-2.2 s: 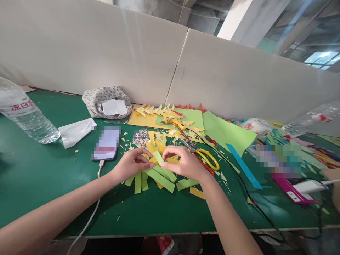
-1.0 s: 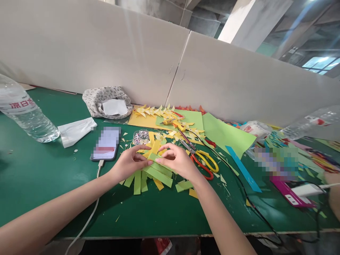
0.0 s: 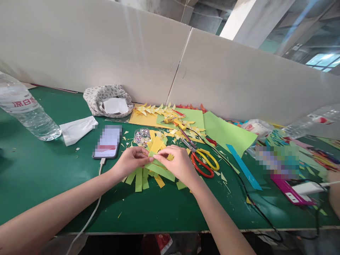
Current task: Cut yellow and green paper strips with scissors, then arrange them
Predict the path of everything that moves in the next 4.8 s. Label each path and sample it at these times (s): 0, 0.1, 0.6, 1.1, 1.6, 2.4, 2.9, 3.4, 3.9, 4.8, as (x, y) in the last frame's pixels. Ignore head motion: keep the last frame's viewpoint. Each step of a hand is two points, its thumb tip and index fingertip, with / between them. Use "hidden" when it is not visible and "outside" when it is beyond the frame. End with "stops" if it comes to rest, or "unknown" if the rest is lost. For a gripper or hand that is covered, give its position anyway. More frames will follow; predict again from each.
bunch of green paper strips with a yellow cross strip: (159, 166) (159, 167) (160, 169) (161, 167) (163, 162) (155, 142) (163, 147) stops
left hand: (154, 161)/(150, 157) (154, 161)/(150, 157) (155, 163)/(150, 161) (154, 157)/(153, 161) (154, 156)/(150, 158) (144, 143)/(142, 145) (150, 152)/(151, 152) (153, 155)/(151, 155) stops
right hand: (157, 155)/(157, 159) (157, 155)/(158, 159) (157, 156)/(158, 159) (158, 159)/(160, 160) (161, 161)/(161, 149) (183, 137)/(185, 138) (156, 153)/(154, 149) (156, 156)/(154, 151) stops

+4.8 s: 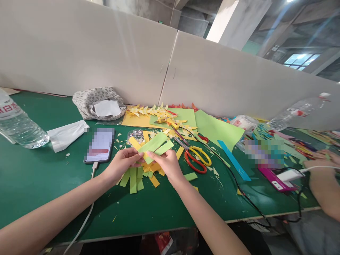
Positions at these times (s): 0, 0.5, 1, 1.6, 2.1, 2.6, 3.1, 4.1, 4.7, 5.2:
bunch of green paper strips with a yellow cross strip: (155, 147) (155, 149) (153, 146) (152, 148) (157, 162) (155, 169) (144, 139) (145, 141) (145, 140) (156, 172)
pile of yellow paper strips: (152, 168) (152, 168) (152, 168) (152, 168) (152, 168) (152, 168) (152, 168) (166, 150) (167, 147) (179, 150)
left hand: (144, 153)/(143, 156) (146, 159)/(146, 156) (144, 153)/(141, 156) (145, 158)/(143, 152) (147, 169)/(146, 159) (148, 163)/(147, 158) (132, 141)/(132, 141) (135, 142)/(134, 142) (135, 142)/(133, 142) (147, 163)/(146, 161)
right hand: (147, 153)/(148, 152) (148, 155)/(148, 151) (147, 156)/(147, 149) (151, 151)/(153, 149) (165, 145)/(168, 136) (152, 156)/(155, 142) (165, 147)/(166, 148) (172, 141)/(170, 141) (162, 147)/(163, 148) (194, 149)/(188, 145)

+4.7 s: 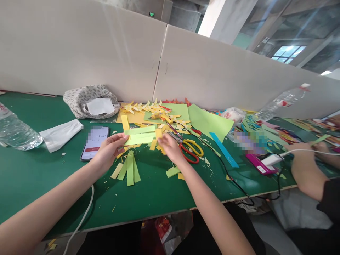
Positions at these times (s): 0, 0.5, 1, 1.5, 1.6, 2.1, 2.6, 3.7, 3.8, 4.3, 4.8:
bunch of green paper strips with a yellow cross strip: (139, 135) (151, 164) (152, 166) (150, 163) (149, 163) (146, 161) (148, 161) (151, 162) stops
pile of yellow paper strips: (160, 141) (172, 143) stops
left hand: (129, 138)/(127, 138) (143, 157)/(141, 155) (142, 164)/(148, 160) (143, 165)/(146, 157) (143, 164)/(146, 156) (146, 167)/(146, 161) (146, 166)/(144, 159) (145, 166)/(142, 160) (146, 166)/(142, 160) (145, 166)/(142, 164) (140, 164)/(142, 160)
right hand: (156, 141)/(157, 142) (186, 141)/(180, 138) (176, 177)/(179, 173) (152, 163)/(151, 156) (151, 165)/(150, 159) (150, 166)/(145, 160) (152, 162)/(147, 152) (158, 161)/(162, 162) (157, 162)/(162, 161) (158, 160)/(160, 163) (145, 169)/(146, 163)

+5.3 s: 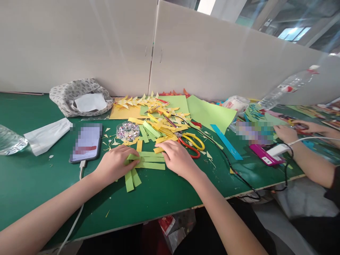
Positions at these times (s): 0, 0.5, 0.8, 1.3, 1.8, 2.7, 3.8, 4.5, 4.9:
bunch of green paper strips with a yellow cross strip: (150, 161) (149, 160) (150, 160) (148, 160) (148, 160) (144, 160) (142, 159) (145, 160) (148, 159)
long yellow paper strip: (159, 149) (157, 146) (160, 142) (165, 153) (163, 155) (153, 156) (144, 174) (141, 181) (141, 180)
left hand: (137, 160)/(138, 157) (138, 160)/(138, 157) (138, 160)/(138, 157) (138, 160)/(138, 157) (137, 159)/(138, 158) (136, 159)/(137, 158) (137, 159)/(138, 157) (136, 157)/(138, 150) (133, 160)/(140, 161)
right hand: (164, 152)/(155, 147) (162, 150)/(153, 144) (166, 141)/(160, 135) (169, 145)/(162, 137) (163, 141)/(153, 135) (152, 157)/(150, 159) (148, 158)/(147, 149) (143, 167)/(142, 150) (142, 165)/(159, 133)

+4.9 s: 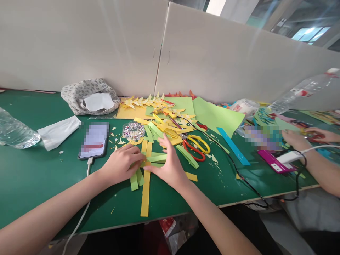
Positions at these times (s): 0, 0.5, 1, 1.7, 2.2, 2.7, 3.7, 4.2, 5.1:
bunch of green paper strips with a yellow cross strip: (153, 159) (150, 161) (151, 163) (149, 162) (144, 162) (160, 169) (162, 169) (161, 170) (161, 166)
long yellow paper strip: (147, 180) (146, 180) (146, 180) (140, 182) (160, 145) (147, 163) (146, 168) (147, 167) (147, 164)
left hand: (139, 160)/(145, 161) (134, 154)/(139, 153) (134, 157)/(144, 154) (141, 157)/(145, 156) (138, 154)/(143, 151) (128, 152)/(140, 152) (143, 167)/(155, 162) (144, 167)/(155, 163) (144, 165)/(158, 161)
right hand: (148, 165)/(166, 135) (148, 168)/(145, 154) (148, 168)/(147, 154) (146, 167)/(147, 156) (168, 145)/(168, 142) (157, 156)/(158, 151) (175, 144)/(179, 131) (162, 161)/(170, 165) (161, 155)/(156, 153)

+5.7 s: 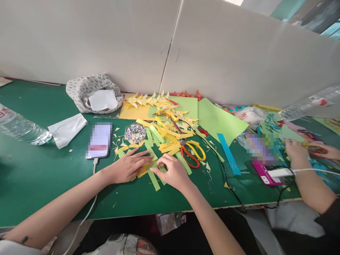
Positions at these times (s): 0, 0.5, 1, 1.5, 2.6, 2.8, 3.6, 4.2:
bunch of green paper strips with a yellow cross strip: (156, 174) (155, 170) (154, 169) (154, 170) (155, 171) (155, 170) (152, 170) (149, 166)
left hand: (141, 168)/(153, 163) (142, 167)/(151, 164) (141, 167)/(146, 168) stops
right hand: (153, 168)/(158, 168) (152, 176)/(159, 175) (155, 176)/(158, 176) (158, 174)/(158, 177) (157, 182)/(157, 177) (160, 181)/(157, 177) (161, 171)/(156, 176) (152, 167)/(151, 165)

